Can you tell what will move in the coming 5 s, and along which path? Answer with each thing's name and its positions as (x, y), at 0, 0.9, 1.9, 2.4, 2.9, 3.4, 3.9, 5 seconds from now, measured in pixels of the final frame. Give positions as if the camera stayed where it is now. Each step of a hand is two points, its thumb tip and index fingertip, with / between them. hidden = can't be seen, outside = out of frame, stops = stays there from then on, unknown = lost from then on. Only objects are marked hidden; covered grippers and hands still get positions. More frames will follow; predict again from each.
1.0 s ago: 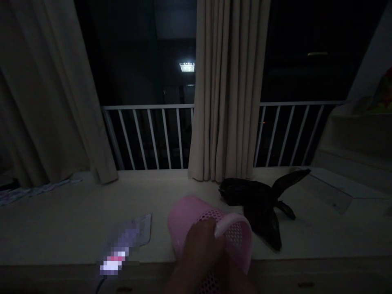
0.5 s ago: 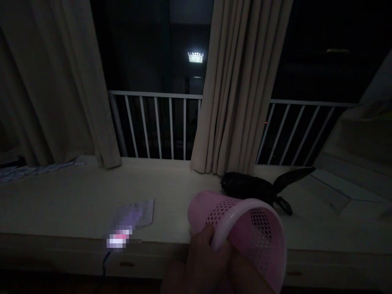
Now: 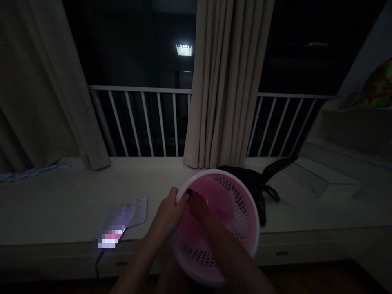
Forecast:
pink perforated plastic wastebasket: (216, 225) (211, 210) (207, 211) stops
small dark cleaning cloth: hidden (190, 197) (188, 189) stops
left hand: (186, 195)/(183, 200) (210, 169)/(207, 161) (200, 169)/(198, 168) (197, 171)/(195, 170) stops

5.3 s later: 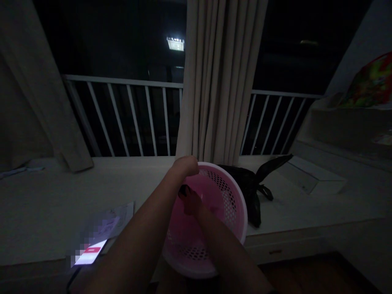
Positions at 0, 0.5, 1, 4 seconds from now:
small dark cleaning cloth: (184, 190) (192, 187) (193, 186) hidden
right hand: (184, 210)/(179, 193) (186, 200)/(185, 189) (189, 197)/(187, 188) unknown

